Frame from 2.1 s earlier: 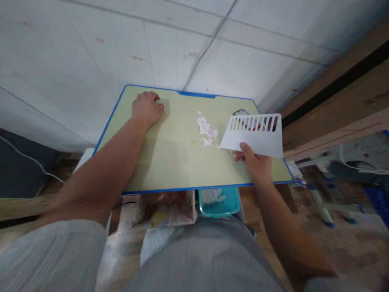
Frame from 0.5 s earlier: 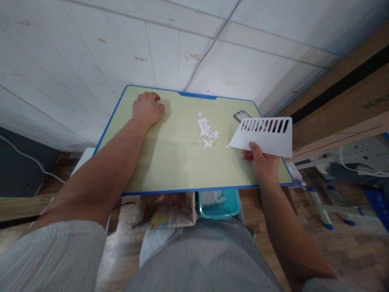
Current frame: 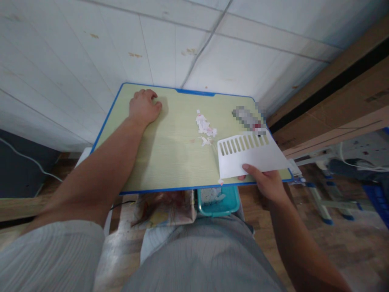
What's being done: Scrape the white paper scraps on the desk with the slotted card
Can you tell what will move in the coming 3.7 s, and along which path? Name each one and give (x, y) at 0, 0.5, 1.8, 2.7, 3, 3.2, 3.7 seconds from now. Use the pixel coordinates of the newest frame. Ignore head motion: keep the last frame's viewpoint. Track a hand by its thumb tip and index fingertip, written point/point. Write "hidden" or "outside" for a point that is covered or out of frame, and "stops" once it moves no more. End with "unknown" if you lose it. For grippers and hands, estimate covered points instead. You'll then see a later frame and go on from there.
white slotted plastic card: (249, 156) (259, 147) (243, 135) (216, 159) (229, 146) (236, 127) (217, 114)
left hand: (167, 100)/(157, 97) (167, 99)/(158, 97) (158, 103)/(156, 97) (156, 112)/(153, 106) (153, 117)/(152, 111) (157, 113)/(156, 106) (169, 108)/(172, 102)
right hand: (241, 163)/(245, 173) (248, 153)/(250, 160) (229, 143)/(230, 150) (206, 172)/(212, 169) (218, 156)/(220, 153) (221, 138)/(223, 139) (203, 126)/(211, 141)

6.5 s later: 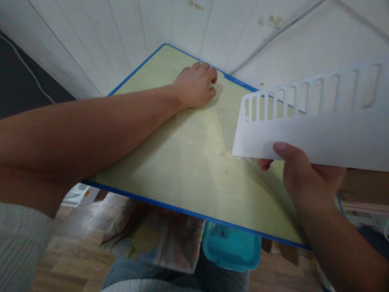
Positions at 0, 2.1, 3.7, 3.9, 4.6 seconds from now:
white slotted plastic card: hidden (300, 129) hidden (280, 138) (233, 156)

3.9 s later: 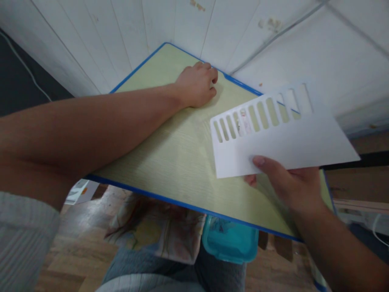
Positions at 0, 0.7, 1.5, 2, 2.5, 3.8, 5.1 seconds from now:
white slotted plastic card: (277, 136) (232, 153) (228, 156) (330, 178) (317, 152) (286, 173) (261, 101)
pile of white paper scraps: (243, 123) (243, 123) (243, 123) (243, 123) (243, 123) (243, 123) (236, 134)
left hand: (211, 89)/(213, 84) (213, 91)/(217, 85) (215, 87)/(217, 81) (210, 89)/(211, 85) (207, 90)/(210, 85) (197, 103)/(194, 99) (193, 92)/(193, 92)
right hand: (250, 153)/(250, 175) (214, 172)/(223, 199) (219, 172)/(225, 188) (304, 174)/(301, 174) (288, 154)/(278, 160) (260, 171)/(246, 178) (257, 105)/(248, 110)

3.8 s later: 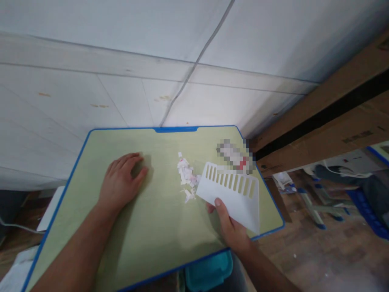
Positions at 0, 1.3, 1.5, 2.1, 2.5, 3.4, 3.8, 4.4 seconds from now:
white slotted plastic card: (231, 193) (194, 143) (191, 143) (228, 159) (203, 160) (229, 182) (234, 175) (230, 174)
small white paper scrap: hidden hidden hidden hidden hidden (198, 193) (199, 184) (199, 183)
left hand: (145, 167)/(144, 160) (140, 158)/(141, 152) (140, 157)/(141, 152) (142, 158)/(143, 151) (142, 159)/(144, 152) (141, 158)/(143, 152) (142, 161)/(144, 156) (141, 165)/(142, 161)
right hand: (212, 203)/(208, 210) (193, 146)/(189, 152) (187, 149)/(183, 150) (221, 164)/(219, 171) (199, 167)/(197, 174) (221, 191)/(221, 191) (221, 183)/(222, 179) (219, 181)/(217, 185)

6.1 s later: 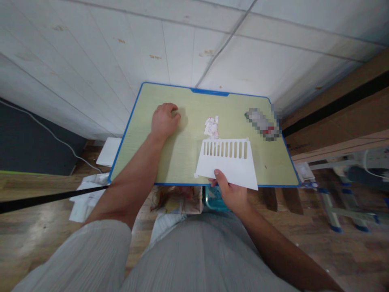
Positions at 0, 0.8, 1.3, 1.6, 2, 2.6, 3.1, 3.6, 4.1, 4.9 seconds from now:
white slotted plastic card: (227, 161) (250, 162) (218, 156) (216, 159) (212, 160) (248, 132) (251, 133) (250, 138) (250, 148) (248, 162)
small white paper scrap: (196, 176) (220, 187) hidden hidden hidden hidden hidden hidden hidden hidden
small white paper scrap: hidden hidden hidden hidden hidden (214, 144) (219, 141) (218, 150) (217, 163) (225, 189)
right hand: (213, 169)/(214, 183) (240, 171)/(241, 185) (207, 168)/(210, 185) (206, 173)/(209, 188) (206, 172)/(205, 183) (235, 135)/(236, 142) (238, 137)/(240, 142) (238, 144)/(239, 148) (237, 154)/(238, 164) (241, 170)/(244, 177)

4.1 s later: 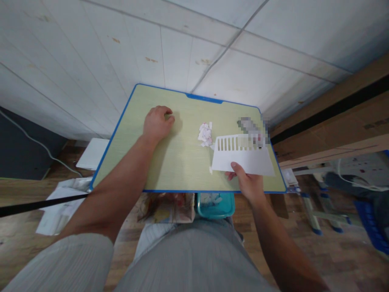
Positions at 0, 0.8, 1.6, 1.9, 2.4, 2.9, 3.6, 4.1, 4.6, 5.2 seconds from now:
white slotted plastic card: (243, 155) (240, 169) (243, 140) (247, 141) (243, 142) (239, 154) (246, 162) (249, 168) (246, 169) (235, 133)
small white paper scrap: (211, 170) (218, 196) hidden hidden hidden hidden hidden hidden hidden hidden
small white paper scrap: (212, 147) (212, 147) (212, 148) (216, 144) (210, 155) (207, 169) (214, 178) (220, 191) hidden hidden
right hand: (230, 161)/(231, 170) (234, 177)/(237, 183) (231, 142)/(232, 149) (234, 142)/(235, 147) (230, 148)/(232, 152) (228, 161)/(230, 169) (234, 168)/(237, 184) (241, 176)/(245, 185) (239, 178)/(245, 185) (220, 139)/(221, 143)

